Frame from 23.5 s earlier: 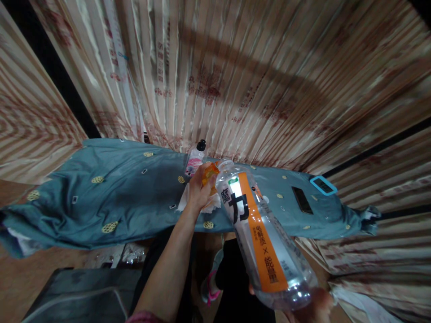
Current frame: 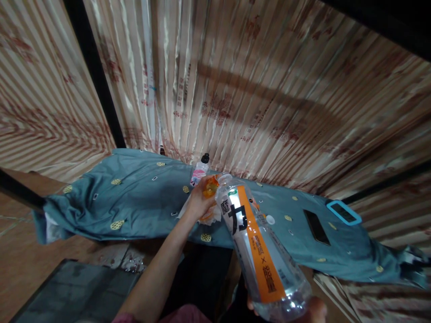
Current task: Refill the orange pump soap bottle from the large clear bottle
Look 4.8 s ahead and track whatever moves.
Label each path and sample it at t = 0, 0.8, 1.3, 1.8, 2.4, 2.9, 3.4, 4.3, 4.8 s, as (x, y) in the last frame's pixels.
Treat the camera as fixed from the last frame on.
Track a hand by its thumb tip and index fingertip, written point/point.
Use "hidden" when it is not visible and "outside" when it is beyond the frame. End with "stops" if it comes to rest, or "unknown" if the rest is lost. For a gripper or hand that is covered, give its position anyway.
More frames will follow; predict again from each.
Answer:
orange soap bottle: (211, 189) (210, 189) (211, 190) (211, 190) (211, 189) (211, 189) (210, 189) (209, 198) (207, 198)
left hand: (221, 193)/(216, 180) (220, 194)/(214, 180) (220, 195)/(215, 181) (220, 195)/(214, 180) (220, 195)/(214, 180) (220, 194)/(214, 180) (220, 195)/(214, 180) (213, 183)/(216, 181) (207, 179)/(215, 181)
right hand: (326, 300)/(273, 256) (286, 258)/(275, 244) (289, 263)/(277, 248) (294, 269)/(274, 253) (288, 263)/(276, 249) (281, 266)/(269, 249) unknown

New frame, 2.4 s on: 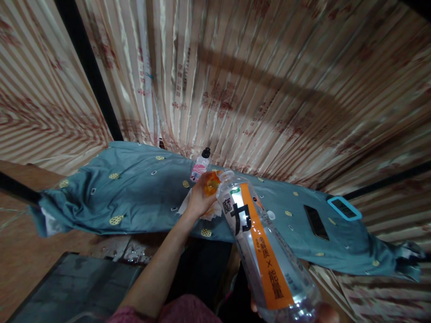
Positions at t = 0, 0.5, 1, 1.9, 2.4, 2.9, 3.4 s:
large clear bottle with orange label: (267, 251) (267, 251) (266, 250) (263, 247) (263, 246) (262, 247) (246, 248)
orange soap bottle: (211, 185) (211, 185) (211, 185) (210, 194) stops
left hand: (221, 191)/(215, 175) (221, 190)/(215, 176) (222, 191)/(215, 176) (214, 180)/(217, 176) (208, 175)/(216, 176) (214, 180)/(217, 176) (224, 196)/(217, 175)

